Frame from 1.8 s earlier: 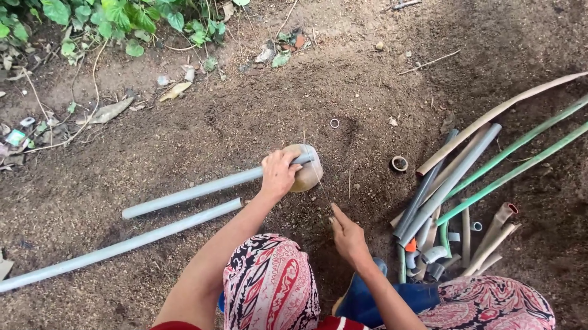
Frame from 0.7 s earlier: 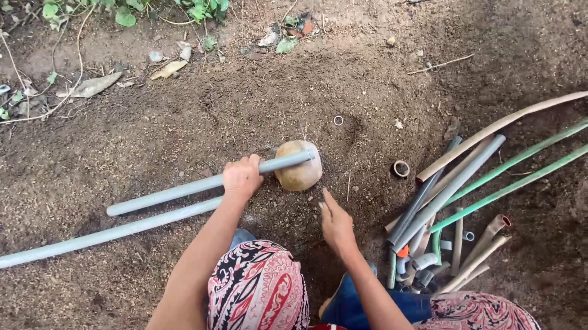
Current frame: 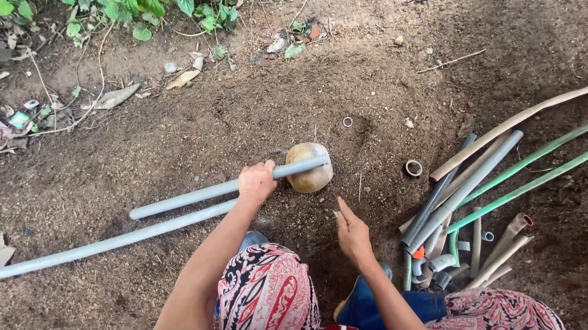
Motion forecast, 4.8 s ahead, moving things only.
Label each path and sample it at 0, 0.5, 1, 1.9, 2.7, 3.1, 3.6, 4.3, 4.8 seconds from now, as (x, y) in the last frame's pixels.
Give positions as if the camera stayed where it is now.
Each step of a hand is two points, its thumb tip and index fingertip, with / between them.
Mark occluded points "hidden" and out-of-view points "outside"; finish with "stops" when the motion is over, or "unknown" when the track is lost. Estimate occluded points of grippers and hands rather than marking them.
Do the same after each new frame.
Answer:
thin hacksaw blade: (332, 180) (331, 183) (331, 183) (334, 179) (337, 179) (334, 176) (332, 167) (342, 181) (337, 167)
left hand: (272, 179)/(268, 172) (275, 174)/(268, 172) (277, 172)/(269, 172) (278, 171)/(270, 168) (278, 166)/(270, 168) (278, 166)/(269, 166) (273, 168)/(269, 167) (279, 166)/(274, 164) (282, 163)/(276, 164)
right hand: (338, 216)/(338, 199) (338, 218)/(338, 200) (339, 217)/(339, 200) (341, 216)/(340, 199) (341, 214)/(341, 196) (341, 213)/(340, 195) (340, 204)/(341, 187) (348, 216)/(348, 198) (345, 204)/(344, 187)

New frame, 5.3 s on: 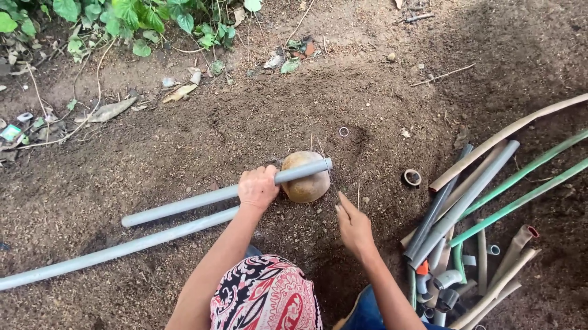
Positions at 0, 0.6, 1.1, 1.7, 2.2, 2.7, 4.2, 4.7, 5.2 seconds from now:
thin hacksaw blade: (331, 174) (337, 185) (331, 172) (335, 181) (338, 192) (335, 182) (338, 185) (341, 193) (341, 190)
right hand: (339, 211)/(337, 194) (340, 217)/(339, 199) (340, 207)/(339, 192) (342, 218)/(340, 200) (345, 225)/(343, 208) (343, 217)/(342, 201) (346, 223)/(347, 205) stops

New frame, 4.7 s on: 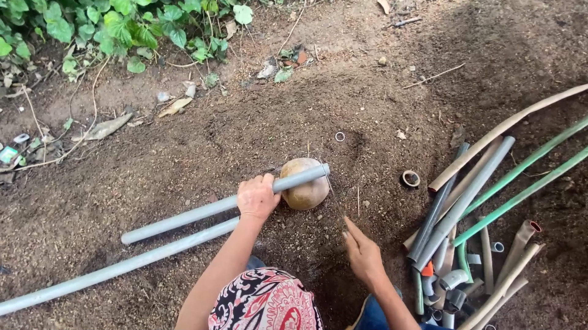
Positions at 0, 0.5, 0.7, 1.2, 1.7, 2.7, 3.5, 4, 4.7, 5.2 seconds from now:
thin hacksaw blade: (335, 198) (336, 195) (331, 179) (328, 182) (334, 190) (335, 194) (337, 201) (339, 200) (337, 192) (342, 205)
right hand: (344, 234)/(341, 215) (344, 230)/(342, 213) (337, 216)/(335, 198) (338, 219)/(336, 202) (343, 228)/(341, 210) (344, 231)/(344, 211) (351, 245)/(350, 226) (352, 243)/(351, 224) (349, 233)/(348, 215) (353, 247)/(354, 227)

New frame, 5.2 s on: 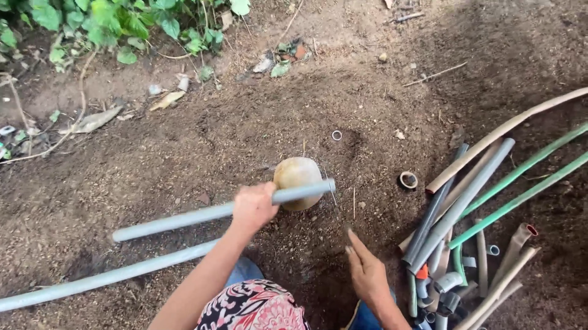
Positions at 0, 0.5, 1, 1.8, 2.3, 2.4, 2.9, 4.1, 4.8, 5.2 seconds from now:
thin hacksaw blade: (337, 208) (335, 198) (338, 202) (332, 180) (333, 186) (336, 197) (336, 191) (341, 204) (333, 185) (336, 186)
right hand: (348, 252)/(349, 231) (345, 240)/(345, 220) (348, 246)/(349, 226) (343, 217)/(340, 200) (346, 223)/(344, 207) (348, 231)/(346, 213) (345, 227)/(344, 209) (351, 243)/(352, 223) (344, 225)/(342, 207) (345, 226)/(342, 208)

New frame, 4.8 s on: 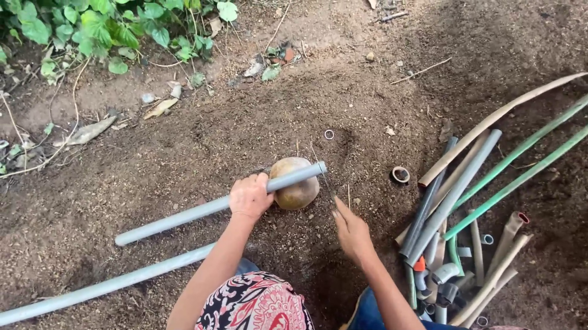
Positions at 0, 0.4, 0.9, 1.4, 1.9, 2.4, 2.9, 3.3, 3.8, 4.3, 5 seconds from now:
thin hacksaw blade: (326, 180) (329, 180) (329, 187) (331, 192) (332, 195) (331, 187) (329, 175) (330, 188) (325, 183) stops
right hand: (338, 218)/(336, 201) (339, 219)/(336, 202) (342, 226)/(338, 208) (342, 229)/(339, 210) (344, 232)/(344, 213) (345, 227)/(342, 208) (341, 211)/(337, 195) (340, 222)/(339, 206) (336, 221)/(336, 203) (340, 223)/(337, 206) (339, 216)/(336, 200)

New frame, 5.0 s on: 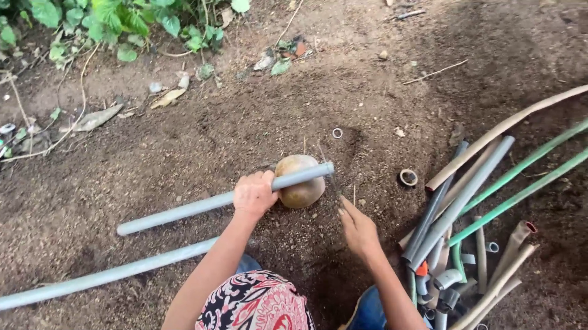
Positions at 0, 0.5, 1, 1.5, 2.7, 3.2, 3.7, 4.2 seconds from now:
thin hacksaw blade: (332, 179) (333, 171) (334, 182) (339, 193) (336, 183) (339, 193) (339, 192) (343, 196)
right hand: (343, 214)/(340, 197) (341, 211)/(342, 194) (345, 222)/(345, 203) (349, 233)/(349, 213) (348, 220)/(346, 202) (352, 232)/(348, 213) (350, 230)/(348, 212) (356, 239)/(353, 220)

